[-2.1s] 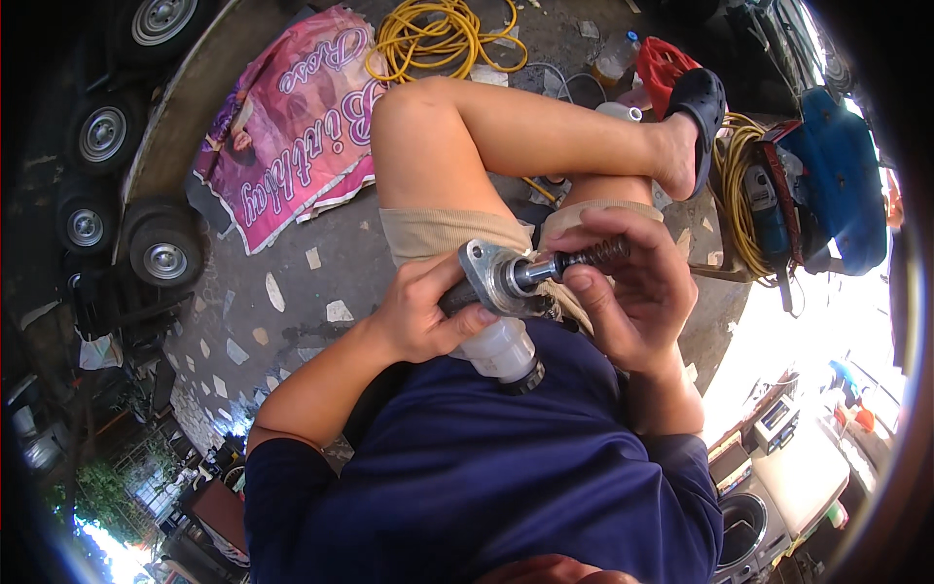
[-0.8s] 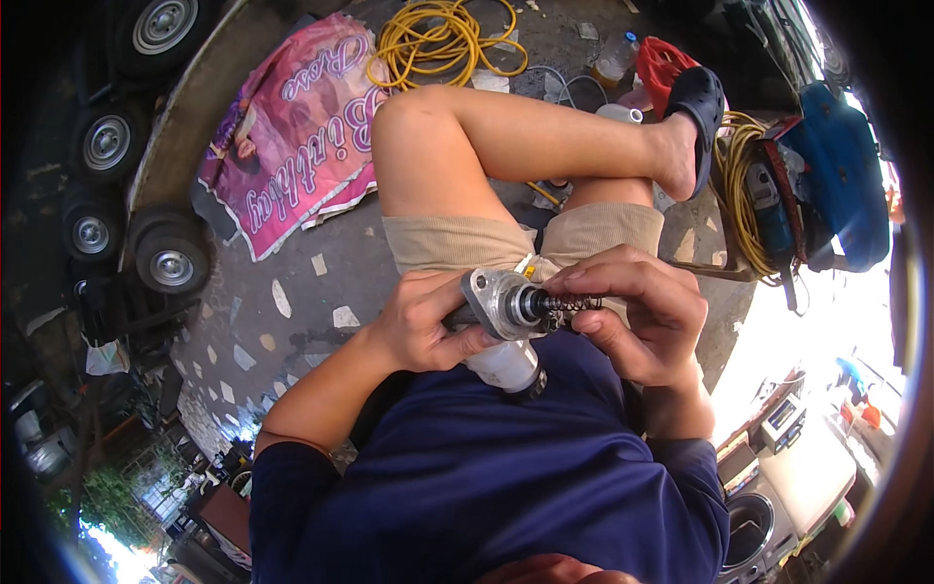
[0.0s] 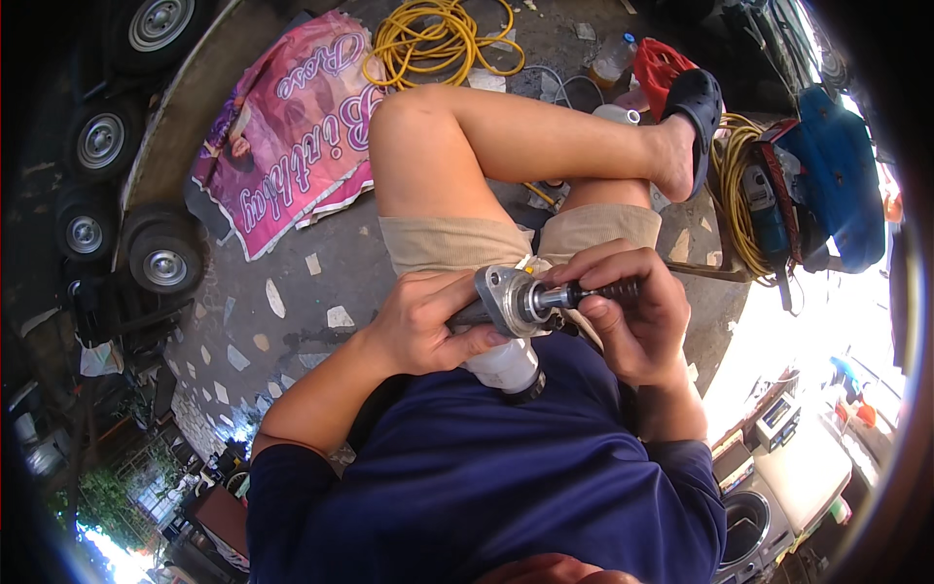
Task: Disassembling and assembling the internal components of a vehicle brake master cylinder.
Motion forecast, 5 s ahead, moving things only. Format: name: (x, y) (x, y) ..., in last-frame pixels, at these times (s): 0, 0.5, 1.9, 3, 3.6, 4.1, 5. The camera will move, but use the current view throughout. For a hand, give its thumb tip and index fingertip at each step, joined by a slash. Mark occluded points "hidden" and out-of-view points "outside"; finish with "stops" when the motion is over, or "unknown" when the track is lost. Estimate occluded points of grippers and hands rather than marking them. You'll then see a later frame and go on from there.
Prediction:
brake master cylinder with white reservoir: (499, 317) (495, 316) (493, 323) (487, 313) (487, 352) stops
metal piston with coil spring: (581, 295) (592, 297) (571, 305) (600, 272) (601, 310) (610, 299) (596, 326)
left hand: (502, 339)/(508, 277) (501, 334)/(507, 277) (498, 339)/(500, 284) (492, 328)/(488, 279) (488, 348)/(500, 299) (490, 350)/(502, 304) (490, 347)/(502, 307)
right hand: (573, 301)/(583, 280) (593, 301)/(608, 278) (558, 318)/(574, 292) (596, 285)/(577, 220) (625, 338)/(657, 310) (636, 338)/(674, 299) (629, 377)/(669, 340)

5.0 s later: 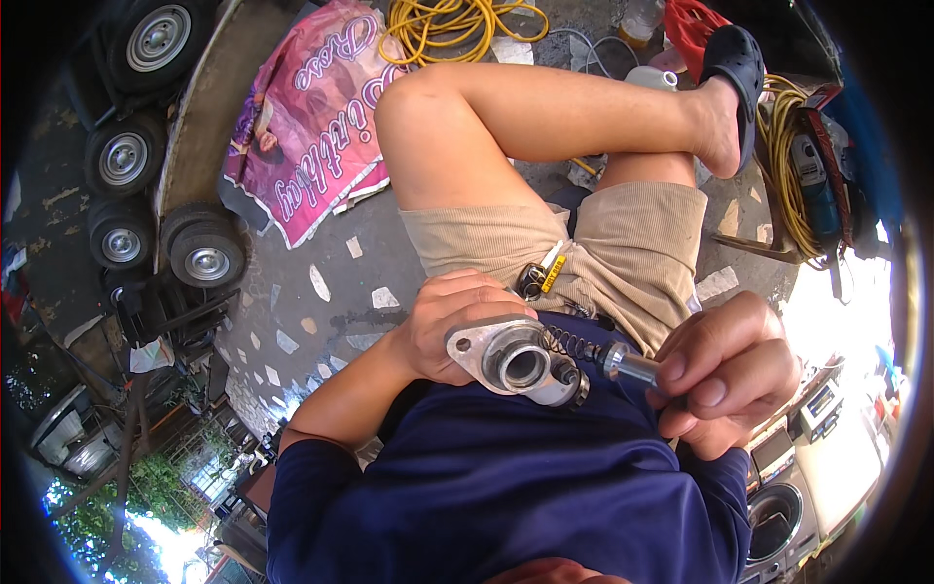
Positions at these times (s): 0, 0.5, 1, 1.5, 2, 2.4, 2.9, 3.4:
brake master cylinder with white reservoir: (514, 358) (513, 355) (511, 354) (516, 349) (513, 348) (527, 297) stops
metal piston with coil spring: (613, 359) (583, 393) (559, 380) (552, 364) (544, 361) (586, 255) (595, 203) (593, 209)
left hand: (513, 353)/(524, 311) (511, 350)/(524, 308) (515, 351)/(527, 307) (525, 364)/(529, 303) (526, 357)/(532, 302) (541, 338)/(540, 258) (495, 262)/(533, 241) (496, 259)/(532, 242)
right hand: (646, 420)/(696, 385) (628, 462)/(678, 444) (602, 437)/(636, 428) (602, 405)/(615, 399) (581, 400)/(592, 389) (609, 262)/(627, 239) (616, 192)/(616, 184) (611, 200)/(614, 193)

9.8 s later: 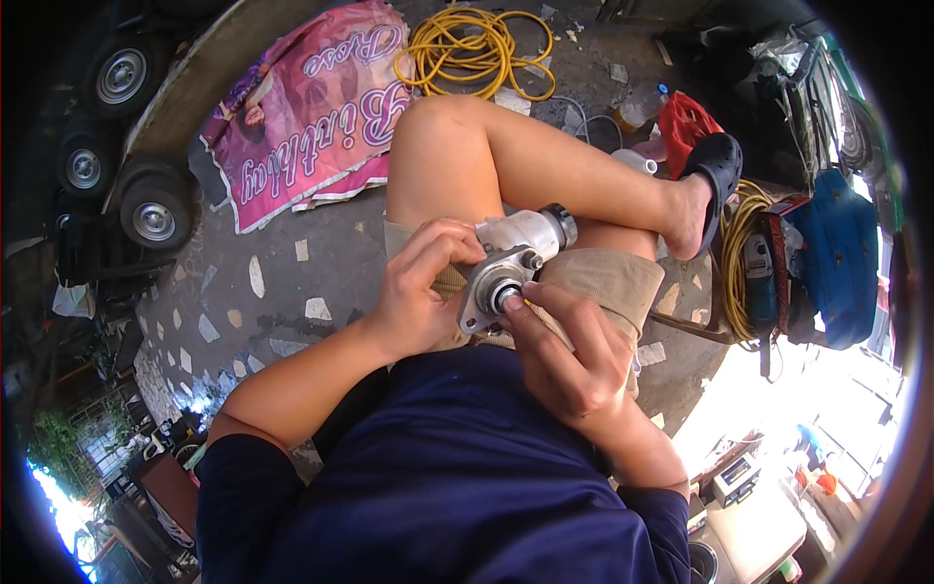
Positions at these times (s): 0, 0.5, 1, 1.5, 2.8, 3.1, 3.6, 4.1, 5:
brake master cylinder with white reservoir: (502, 267) (504, 271) (505, 276) (506, 282) (504, 274) (504, 277) (504, 266) (492, 255) (435, 202)
metal piston with coil spring: (508, 299) (509, 303) (514, 320) (514, 324) (509, 308) (514, 311) (507, 295) (488, 281) hidden
left hand: (485, 282)/(475, 258) (490, 289)/(473, 263) (482, 291)/(482, 271) (478, 293)/(487, 277) (481, 288)/(481, 265) (481, 289)/(481, 269) (478, 281)/(477, 255) (476, 278)/(461, 251) (418, 225)/(395, 192)
right hand: (526, 325)/(518, 293) (514, 324)/(531, 296) (512, 340)/(539, 310) (522, 342)/(537, 320) (539, 333)/(533, 304) (527, 330)/(532, 312) (522, 329)/(515, 301) (519, 338)/(508, 291) (664, 293)/(675, 291)

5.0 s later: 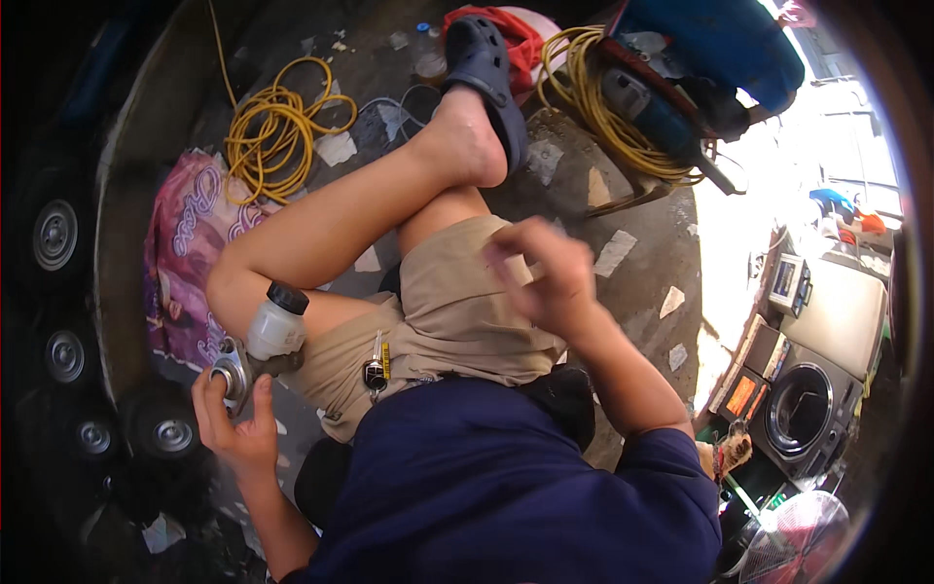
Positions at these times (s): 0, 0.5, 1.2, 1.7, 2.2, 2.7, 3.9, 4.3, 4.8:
brake master cylinder with white reservoir: (254, 350) (245, 352) (225, 357) (219, 363) (214, 301) (214, 302) (312, 377) (301, 382) (307, 378)
pushrod with rubber boot and clevis: hidden hidden hidden hidden hidden hidden (699, 188) (299, 484) (295, 471)
left hand: (257, 374)/(225, 371) (234, 380)/(213, 374) (213, 379)/(188, 362) (215, 393)/(159, 374) (222, 314)/(170, 302) (208, 338)/(170, 307) (354, 380)/(273, 344) (341, 394)/(272, 349) (346, 393)/(291, 341)
right hand: (493, 250)/(498, 243) (624, 141)/(625, 142) (589, 158)/(589, 160) (521, 208)/(520, 209) (723, 101)/(738, 99) (701, 94)/(723, 106) (814, 219)/(736, 131) (348, 546)/(309, 480) (335, 521)/(299, 475)

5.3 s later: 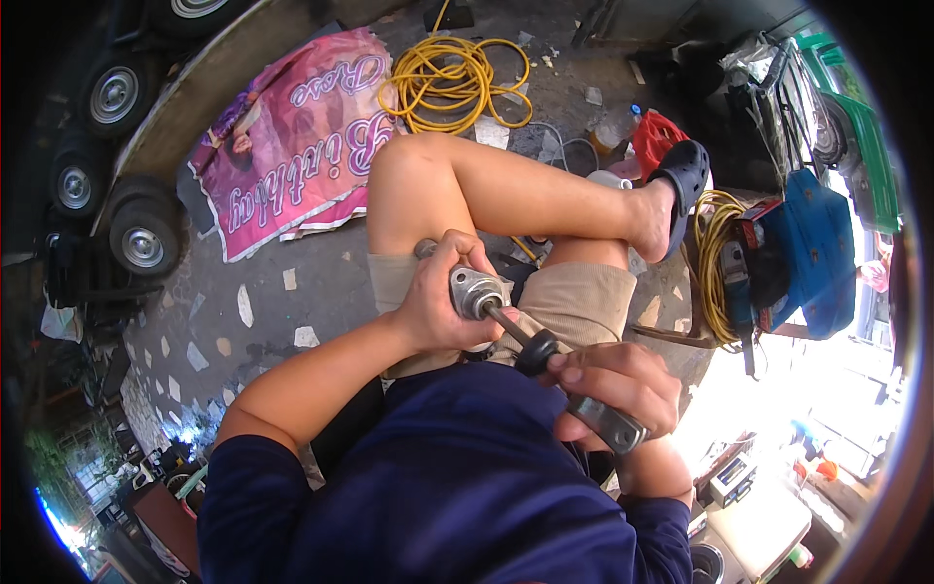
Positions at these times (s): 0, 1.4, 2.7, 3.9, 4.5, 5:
brake master cylinder with white reservoir: (471, 291) (477, 287) (478, 290) (469, 289) (499, 322) (491, 324)
pushrod with rubber boot and clevis: (547, 361) (559, 348) (554, 347) (543, 341) (574, 363) (558, 366)
left hand: (511, 321)/(477, 262) (541, 334)/(525, 286) (538, 331)/(525, 290) (535, 321)/(523, 291) (544, 381)/(551, 319) (495, 345)/(510, 307)
right hand: (534, 427)/(564, 373) (584, 378)/(573, 353) (583, 373)/(575, 357) (572, 377)/(553, 343) (616, 405)/(591, 367) (592, 408)/(572, 375)

